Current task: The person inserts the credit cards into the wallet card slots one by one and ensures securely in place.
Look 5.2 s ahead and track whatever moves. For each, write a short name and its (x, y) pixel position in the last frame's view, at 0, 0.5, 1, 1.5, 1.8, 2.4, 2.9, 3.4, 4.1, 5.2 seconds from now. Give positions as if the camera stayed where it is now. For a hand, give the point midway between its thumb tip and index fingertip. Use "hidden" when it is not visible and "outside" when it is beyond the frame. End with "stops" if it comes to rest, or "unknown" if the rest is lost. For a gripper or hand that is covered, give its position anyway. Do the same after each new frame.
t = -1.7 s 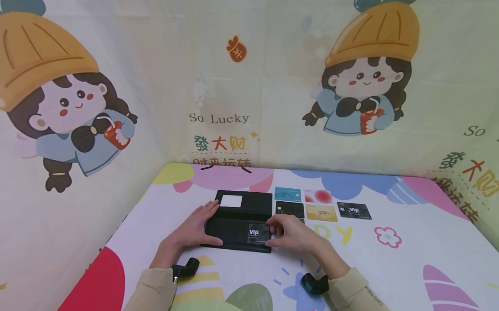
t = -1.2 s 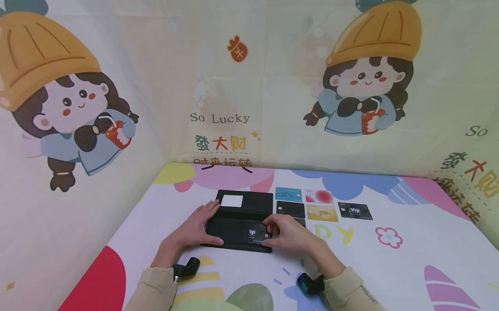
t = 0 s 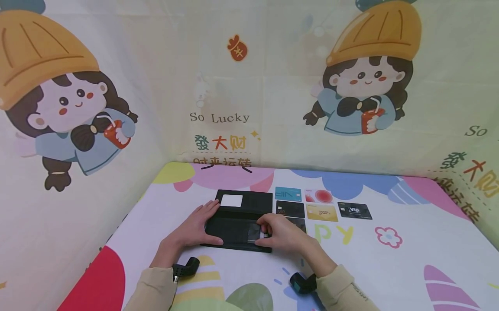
right hand: (256, 237) (253, 237) (252, 237) (252, 237) (253, 236) (264, 231) (275, 229) (287, 228) (299, 228) (301, 231)

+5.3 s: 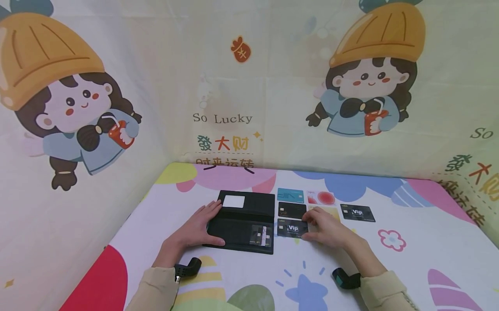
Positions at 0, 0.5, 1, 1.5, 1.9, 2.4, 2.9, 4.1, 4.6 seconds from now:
black VIP card: (292, 228) (292, 228) (293, 227) (292, 228) (292, 228) (293, 227) (288, 224) (271, 223) (266, 228)
right hand: (303, 232) (303, 232) (301, 232) (301, 233) (301, 232) (301, 231) (297, 229) (280, 227) (274, 231)

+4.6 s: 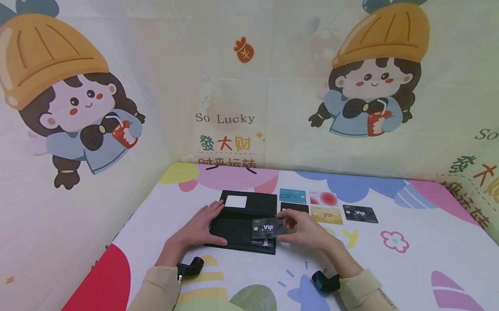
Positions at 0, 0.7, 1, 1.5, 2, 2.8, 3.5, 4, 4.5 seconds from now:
black VIP card: (268, 228) (265, 232) (264, 233) (263, 233) (263, 233) (261, 233) (259, 233) (256, 233) (255, 233)
right hand: (276, 231) (272, 235) (271, 237) (271, 237) (270, 237) (273, 238) (268, 238) (262, 238) (258, 238)

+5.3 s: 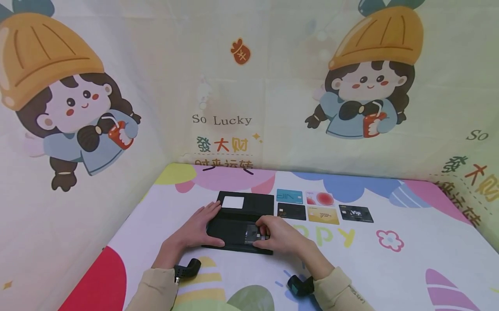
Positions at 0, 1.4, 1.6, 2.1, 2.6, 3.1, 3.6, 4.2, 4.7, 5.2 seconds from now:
right hand: (253, 239) (250, 239) (250, 239) (250, 239) (259, 233) (283, 224) (307, 218) (328, 213) (342, 211) (355, 213)

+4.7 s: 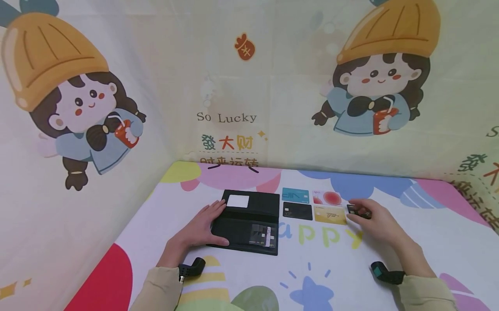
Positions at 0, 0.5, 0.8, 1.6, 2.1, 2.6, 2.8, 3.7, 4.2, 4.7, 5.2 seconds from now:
black VIP card: (361, 213) (361, 213) (361, 213) (364, 213) (364, 213) (366, 212) (367, 212) (368, 215) (365, 212) (360, 208) (348, 207)
right hand: (350, 211) (364, 213) (370, 214) (374, 216) (373, 217) (376, 216) (376, 216) (377, 218) (374, 217) (369, 214) (357, 211)

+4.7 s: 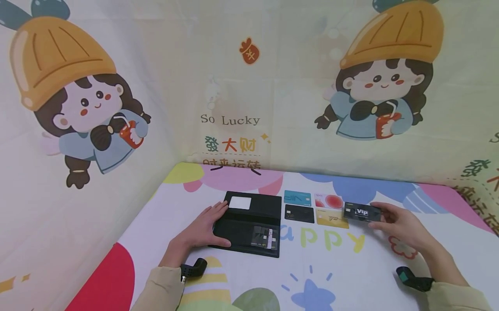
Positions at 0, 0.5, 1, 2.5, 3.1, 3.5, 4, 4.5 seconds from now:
black VIP card: (363, 212) (351, 210) (337, 208) (299, 206) (292, 205) (288, 205) (285, 206) (283, 207)
right hand: (371, 217) (359, 215) (344, 211) (306, 209) (298, 208) (294, 208) (290, 209) (289, 209)

